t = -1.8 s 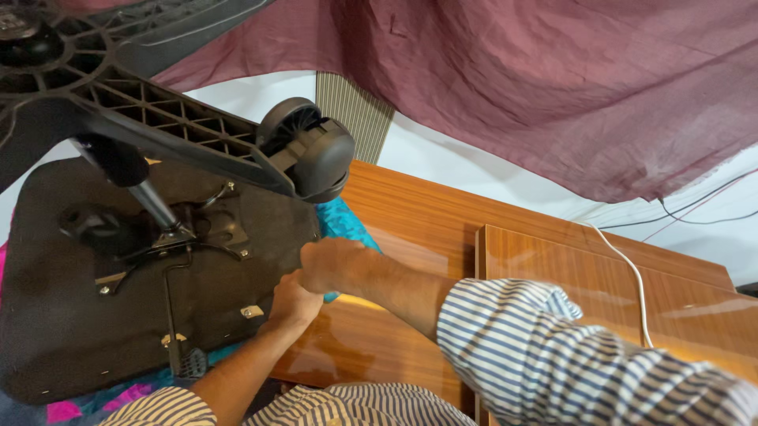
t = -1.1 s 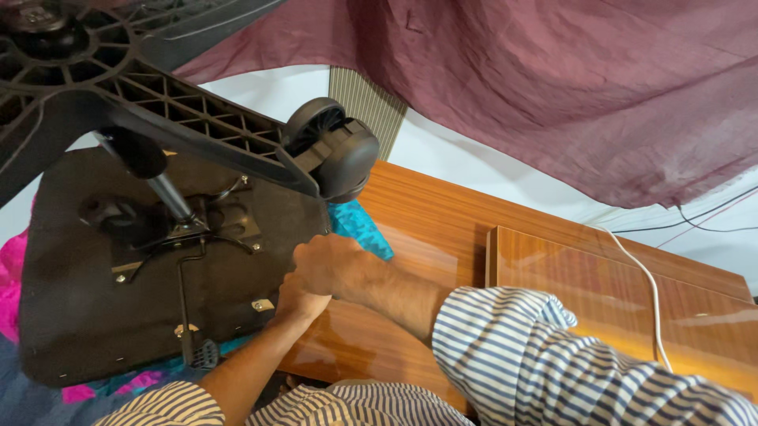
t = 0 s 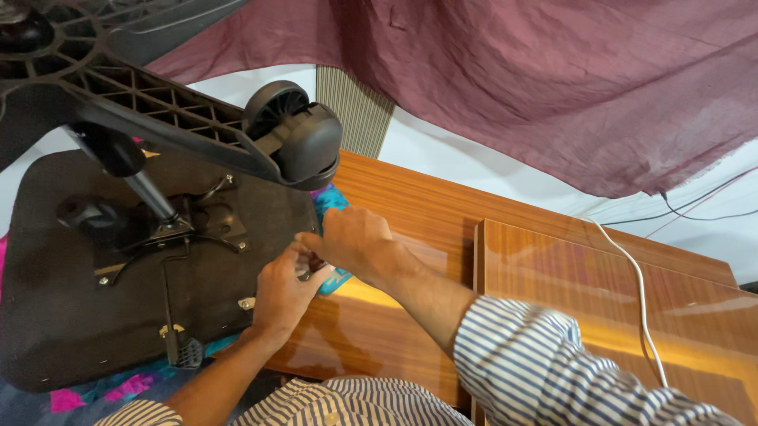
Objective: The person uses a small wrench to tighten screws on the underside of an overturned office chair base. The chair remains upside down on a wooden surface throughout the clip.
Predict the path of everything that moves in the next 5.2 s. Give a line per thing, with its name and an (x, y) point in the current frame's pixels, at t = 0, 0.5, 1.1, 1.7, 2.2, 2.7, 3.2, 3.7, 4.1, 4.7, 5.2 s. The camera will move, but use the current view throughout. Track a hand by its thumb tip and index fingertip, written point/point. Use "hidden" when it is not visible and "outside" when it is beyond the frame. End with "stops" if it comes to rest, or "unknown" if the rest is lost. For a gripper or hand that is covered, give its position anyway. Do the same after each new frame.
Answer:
small wrench with dark red handle: (313, 263) (312, 259) (315, 257) (316, 264) (312, 253) (314, 255) (318, 243) (319, 250) (316, 244) (320, 253) (320, 261)
left hand: (329, 266)/(315, 254) (330, 265)/(321, 250) (335, 264)/(320, 253) (335, 268)/(326, 249) (330, 262)/(320, 249) (336, 260)/(321, 250) (333, 255)/(322, 240) (339, 251)/(332, 229) (334, 249)/(324, 228) (335, 259)/(329, 237) (342, 263)/(325, 253)
right hand: (303, 240)/(338, 243) (306, 253)/(327, 228) (304, 251)/(307, 243) (311, 248)/(320, 235) (301, 253)/(296, 246) (305, 249)/(318, 240) (310, 244)/(316, 218) (314, 239)/(310, 229) (312, 246)/(309, 229) (317, 247)/(309, 233) (316, 252)/(335, 246)

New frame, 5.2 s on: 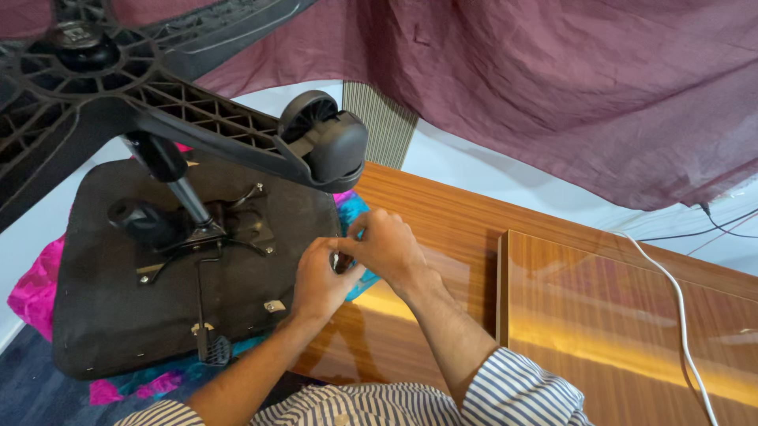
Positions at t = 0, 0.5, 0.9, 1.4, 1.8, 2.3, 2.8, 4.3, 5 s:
small wrench with dark red handle: (342, 257) (341, 242) (337, 245) (338, 249) (340, 253) (338, 245) (339, 250) (336, 250) (332, 246)
left hand: (363, 259)/(347, 250) (352, 255)/(345, 228) (352, 250)/(346, 221) (359, 256)/(346, 237) (358, 258)/(346, 235) (350, 253)/(347, 228) (355, 259)/(350, 243) (357, 261)/(343, 245) (356, 256)/(347, 238)
right hand: (338, 247)/(356, 242) (334, 244)/(331, 226) (331, 245)/(319, 231) (331, 239)/(346, 233) (335, 240)/(352, 230) (338, 246)/(328, 232) (340, 238)/(354, 238) (337, 238)/(358, 231) (334, 242)/(321, 237)

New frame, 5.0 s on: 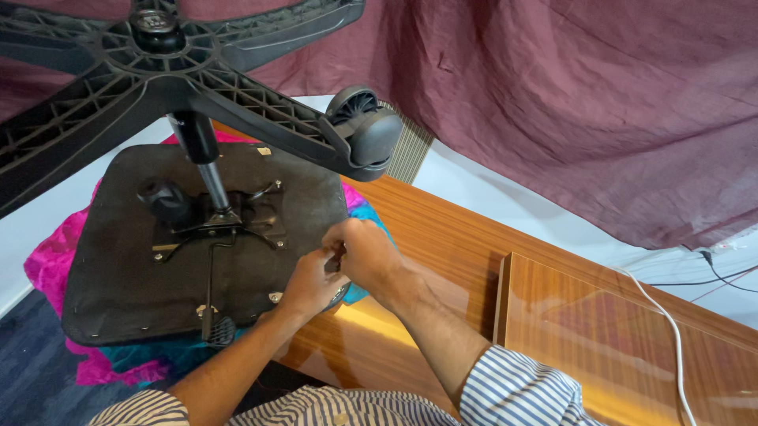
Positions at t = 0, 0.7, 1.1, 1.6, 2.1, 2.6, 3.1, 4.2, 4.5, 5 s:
left hand: (358, 268)/(351, 249) (349, 273)/(341, 259) (348, 270)/(339, 251) (349, 268)/(345, 246) (352, 271)/(334, 256) (355, 271)/(347, 242) (354, 276)/(346, 256) (355, 268)/(345, 245) (361, 269)/(344, 264) (358, 258)/(349, 241)
right hand: (339, 251)/(327, 245) (326, 250)/(343, 244) (332, 250)/(330, 243) (334, 257)/(334, 251) (332, 248)/(344, 247) (341, 248)/(331, 243) (331, 249)/(340, 233) (346, 251)/(323, 245) (333, 236)/(361, 237) (332, 250)/(336, 233)

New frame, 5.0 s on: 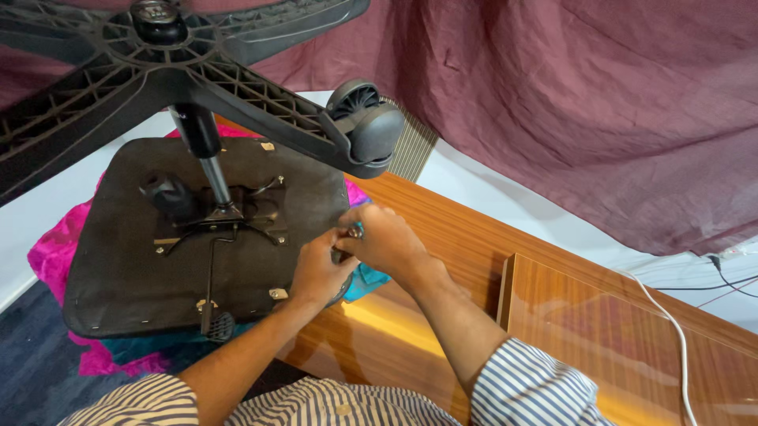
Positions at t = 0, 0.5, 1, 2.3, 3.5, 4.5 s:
right hand: (336, 242)/(340, 225) (340, 240)/(341, 229) (349, 237)/(373, 235) (343, 248)/(351, 235) stops

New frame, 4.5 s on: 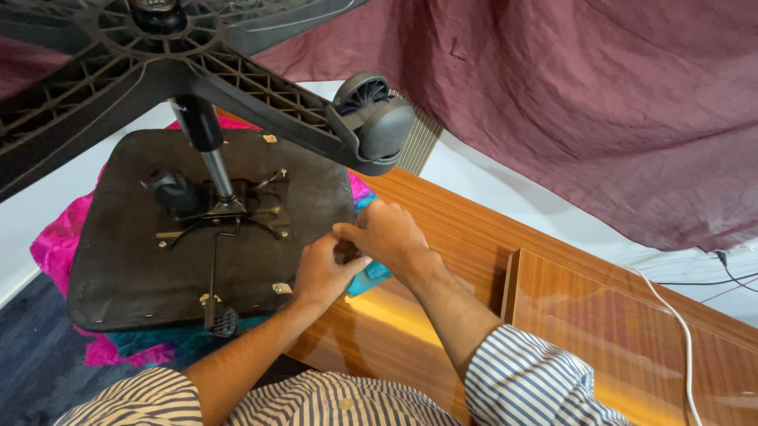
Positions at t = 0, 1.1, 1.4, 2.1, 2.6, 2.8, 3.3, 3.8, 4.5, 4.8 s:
small wrench with dark red handle: (347, 248) (352, 252) (353, 255) (363, 244) (358, 246) (360, 249) (368, 238) (375, 234) (364, 237) (352, 245)
left hand: (365, 261)/(355, 247) (366, 261)/(357, 252) (371, 265)/(366, 249) (376, 263)/(370, 243) (376, 263)/(364, 248) (379, 264)/(369, 246) (380, 256)/(374, 236) (389, 251)/(378, 227) (383, 251)/(371, 230) (375, 258)/(358, 243)
right hand: (343, 234)/(363, 238) (345, 235)/(378, 238) (357, 246)/(374, 242) (361, 240)/(358, 229) (361, 232)/(367, 221) (355, 234)/(363, 230) (370, 233)/(362, 226) (374, 243)/(365, 227) (369, 230)/(361, 222) (362, 236)/(374, 234)

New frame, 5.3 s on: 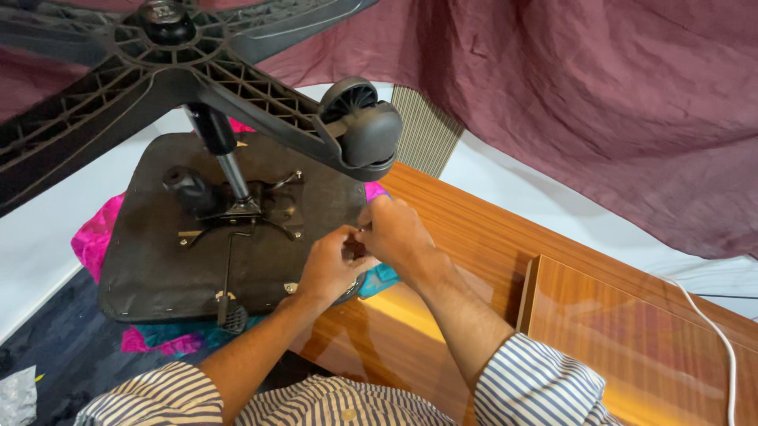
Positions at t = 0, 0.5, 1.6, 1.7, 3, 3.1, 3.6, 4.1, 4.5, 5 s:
left hand: (377, 254)/(367, 240) (374, 257)/(369, 233) (367, 255)/(350, 241) (366, 255)/(354, 237) (368, 264)/(356, 242) (370, 263)/(357, 248) (370, 258)/(361, 247) (363, 243)/(358, 228) (364, 250)/(360, 233) (371, 253)/(366, 243)
right hand: (358, 234)/(362, 223) (359, 241)/(351, 234) (338, 230)/(355, 224) (344, 231)/(348, 226) (352, 240)/(343, 234) (353, 240)/(354, 237) (349, 225)/(372, 236) (338, 237)/(334, 217) (341, 244)/(339, 228) (354, 238)/(354, 232)

